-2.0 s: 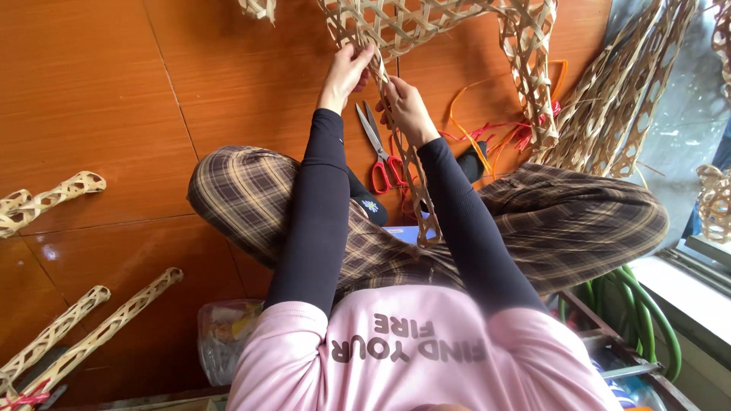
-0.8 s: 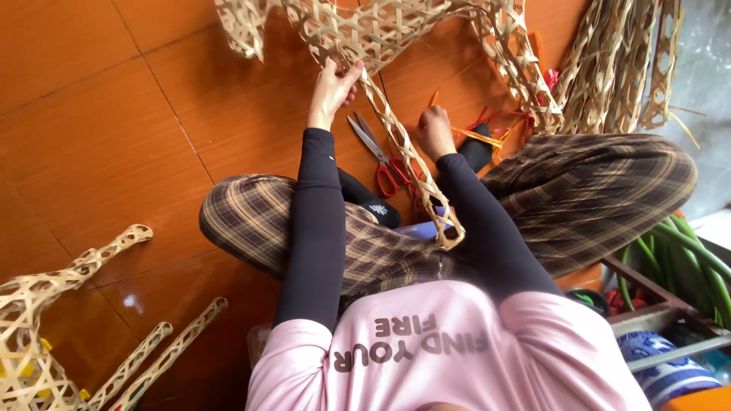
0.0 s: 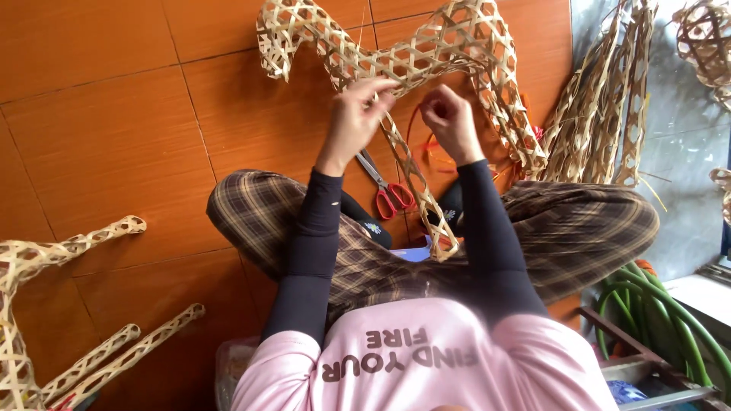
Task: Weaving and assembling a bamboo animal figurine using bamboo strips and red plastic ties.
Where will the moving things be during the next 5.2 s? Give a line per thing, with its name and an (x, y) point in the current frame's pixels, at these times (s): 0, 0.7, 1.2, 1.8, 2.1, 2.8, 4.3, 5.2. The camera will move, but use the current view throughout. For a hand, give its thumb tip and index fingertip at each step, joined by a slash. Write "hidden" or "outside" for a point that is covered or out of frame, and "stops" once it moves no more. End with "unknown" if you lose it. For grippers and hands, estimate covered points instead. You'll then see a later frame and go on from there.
woven bamboo animal figurine: (413, 59) (413, 59) (413, 59) (413, 59) (410, 55) (418, 60) (434, 60) (432, 66)
red plastic tie: (413, 120) (476, 82) (348, 120) (384, 68) (396, 90) (436, 73) (395, 84) (424, 94)
left hand: (391, 97)/(396, 82) (343, 62)/(351, 63) (433, 114)/(434, 101) (373, 95)/(371, 96) (365, 112)/(366, 98) (376, 107)/(376, 101) (379, 91)/(379, 92) (366, 99)/(368, 98)
right hand: (425, 109)/(425, 106) (689, 93)/(720, 63) (461, 118)/(459, 113) (399, 93)/(402, 89) (395, 97)/(400, 96) (382, 107)/(379, 103) (389, 95)/(388, 95) (373, 96)/(378, 93)

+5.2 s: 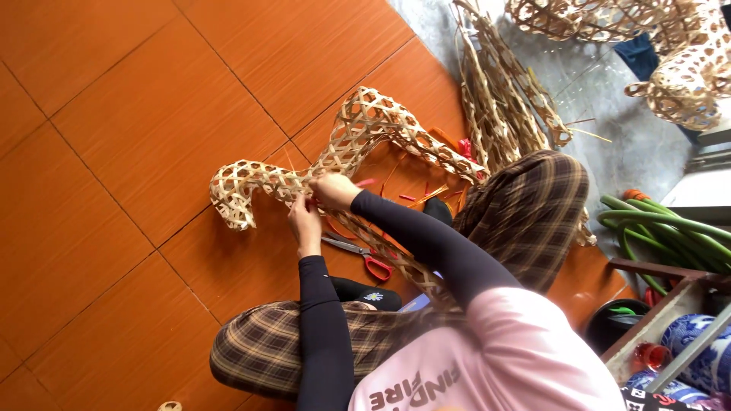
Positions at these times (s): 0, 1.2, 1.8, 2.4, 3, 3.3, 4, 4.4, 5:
woven bamboo animal figurine: (345, 154) (348, 157) (339, 161) (348, 155) (339, 159) (338, 159) (335, 158) (332, 161) (353, 178)
red plastic tie: (313, 202) (319, 199) (320, 182) (301, 207) (293, 208) (293, 204) (309, 186) (302, 194) (296, 242)
left hand: (309, 202)/(310, 201) (316, 192)/(319, 192) (329, 192)/(326, 193) (326, 193)/(325, 191) (320, 202)/(312, 195) (323, 199)/(320, 199) (321, 197)/(320, 205) (310, 193)/(312, 205) (308, 188)/(309, 189)
right hand: (313, 198)/(317, 193) (325, 203)/(322, 199) (345, 162)/(338, 159) (328, 206)/(328, 201) (325, 201)/(324, 202) (325, 193)/(323, 196) (369, 234)/(369, 230) (363, 253)/(369, 246) (392, 266)/(398, 260)

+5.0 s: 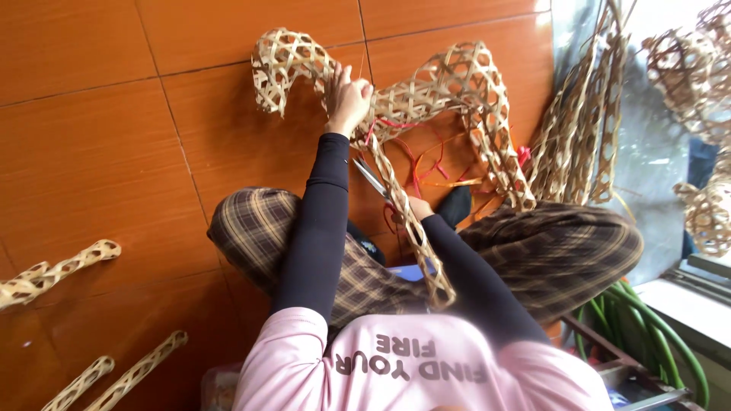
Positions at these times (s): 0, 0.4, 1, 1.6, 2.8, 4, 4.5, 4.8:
woven bamboo animal figurine: (413, 100) (411, 93) (411, 95) (418, 86) (408, 87) (405, 99) (403, 103) (408, 44)
red plastic tie: (397, 124) (397, 124) (397, 124) (397, 124) (433, 98) (417, 173) (404, 177) (422, 179)
red-handled scissors: (386, 194) (468, 174) (394, 122) (435, 170) (392, 141) (371, 221) stops
left hand: (367, 84)/(366, 86) (360, 66)/(364, 73) (359, 73)/(364, 70) (398, 91)/(397, 91) (375, 115)/(373, 117) (421, 153)/(420, 150) (344, 93)/(338, 100) (336, 27)/(328, 30)
right hand: (407, 204)/(413, 202) (466, 190)/(469, 184) (394, 129)/(406, 130) (423, 184)/(437, 178) (380, 148)/(388, 149) (425, 149)/(426, 145) (447, 157)/(442, 150) (444, 160)/(439, 147)

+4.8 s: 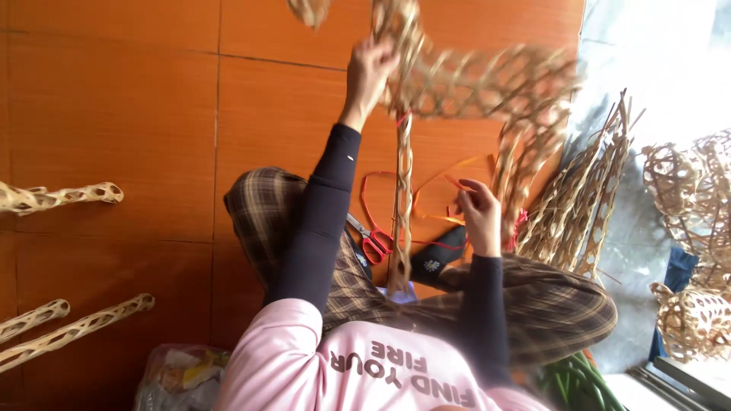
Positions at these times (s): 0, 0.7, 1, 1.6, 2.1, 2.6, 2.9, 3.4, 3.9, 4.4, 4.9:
woven bamboo animal figurine: (459, 85) (506, 67) (512, 101) (516, 107) (512, 95) (507, 90) (510, 93) (497, 94) (500, 96) (503, 99) (516, 92)
red plastic tie: (455, 188) (420, 124) (440, 161) (429, 154) (431, 153) (447, 157) (442, 157) (455, 137) (473, 124) (476, 138) (470, 115)
left hand: (398, 56)/(390, 57) (422, 88)/(419, 80) (431, 79)/(425, 76) (431, 87)/(426, 68) (432, 88)/(431, 72) (432, 94)/(431, 92) (433, 86)/(434, 71) (434, 91)/(432, 83) unknown
right hand: (461, 194)/(459, 182) (423, 130)/(442, 91) (447, 108)/(460, 76) (447, 88)/(444, 80) (446, 90)/(437, 99) (440, 92)/(431, 110) (444, 93)/(432, 96) (467, 134)/(466, 129) (481, 131)/(485, 140) (481, 150)/(487, 167) (470, 125)/(476, 136)

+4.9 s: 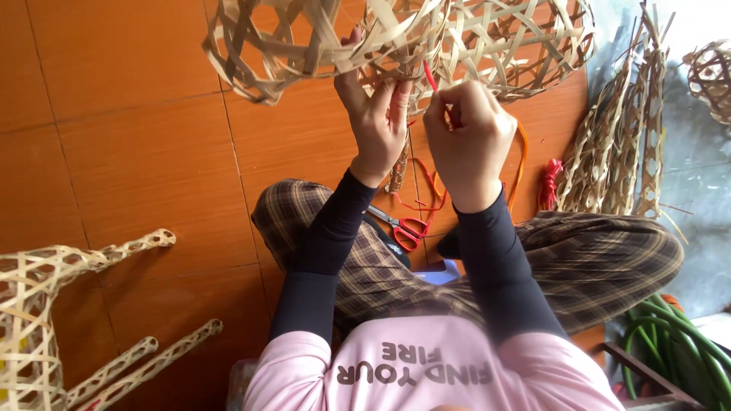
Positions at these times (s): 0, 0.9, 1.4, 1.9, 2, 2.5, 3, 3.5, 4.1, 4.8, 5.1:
woven bamboo animal figurine: (468, 48) (479, 53) (474, 56) (475, 62) (474, 65) (479, 68) (488, 54) (463, 47) (479, 83) stops
red plastic tie: (434, 85) (418, 87) (418, 88) (417, 95) (416, 96) (407, 97) (419, 111) (423, 95) (411, 120) (406, 110) (413, 130)
left hand: (411, 79)/(407, 68) (397, 96)/(396, 81) (394, 88)/(408, 61) (381, 93)/(388, 84) (384, 97)/(389, 87) (397, 97)/(398, 88) (411, 138)/(411, 131) (414, 101)/(409, 91) (404, 111)/(394, 108) (404, 107)/(403, 107) (399, 109)/(396, 104)
right hand: (438, 95)/(445, 104) (419, 82)/(419, 67) (412, 86)/(410, 69) (412, 93)/(403, 82) (413, 95)/(404, 87) (417, 99)/(414, 87) (440, 88)/(449, 96) (430, 114)/(435, 116) (422, 110)/(421, 102) (423, 116)/(406, 93) (416, 111)/(420, 107)

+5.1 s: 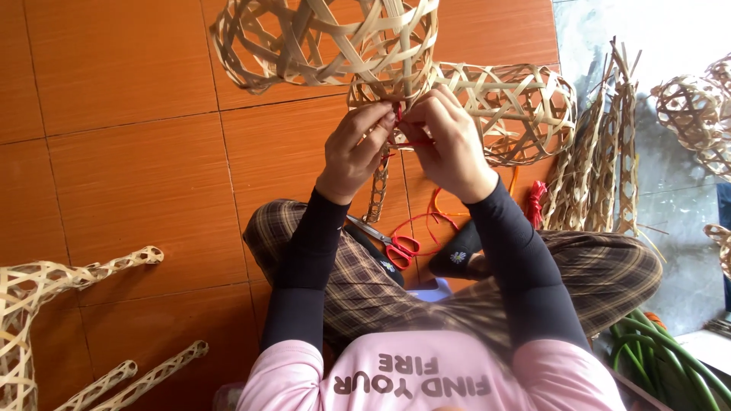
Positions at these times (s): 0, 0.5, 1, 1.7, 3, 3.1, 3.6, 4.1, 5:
woven bamboo animal figurine: (463, 97) (465, 93) (474, 108) (478, 104) (478, 107) (478, 107) (472, 99) (468, 112) (374, 110)
red plastic tie: (405, 142) (392, 140) (407, 146) (410, 154) (408, 123) (403, 120) (400, 122) (383, 113) (379, 151)
left hand: (392, 122)/(390, 117) (371, 120)/(361, 130) (397, 140)/(397, 128) (400, 141)/(398, 135) (400, 128)/(392, 116) (397, 124)/(389, 116) (396, 130)/(391, 133) (379, 115)/(384, 119) (322, 89)/(326, 87)
right hand: (408, 124)/(412, 120) (418, 104)/(423, 107) (416, 133)/(420, 128) (428, 153)/(428, 146) (411, 140)/(409, 123) (414, 136)/(409, 122) (426, 114)/(426, 109) (381, 161)/(379, 135) (390, 242)/(389, 233)

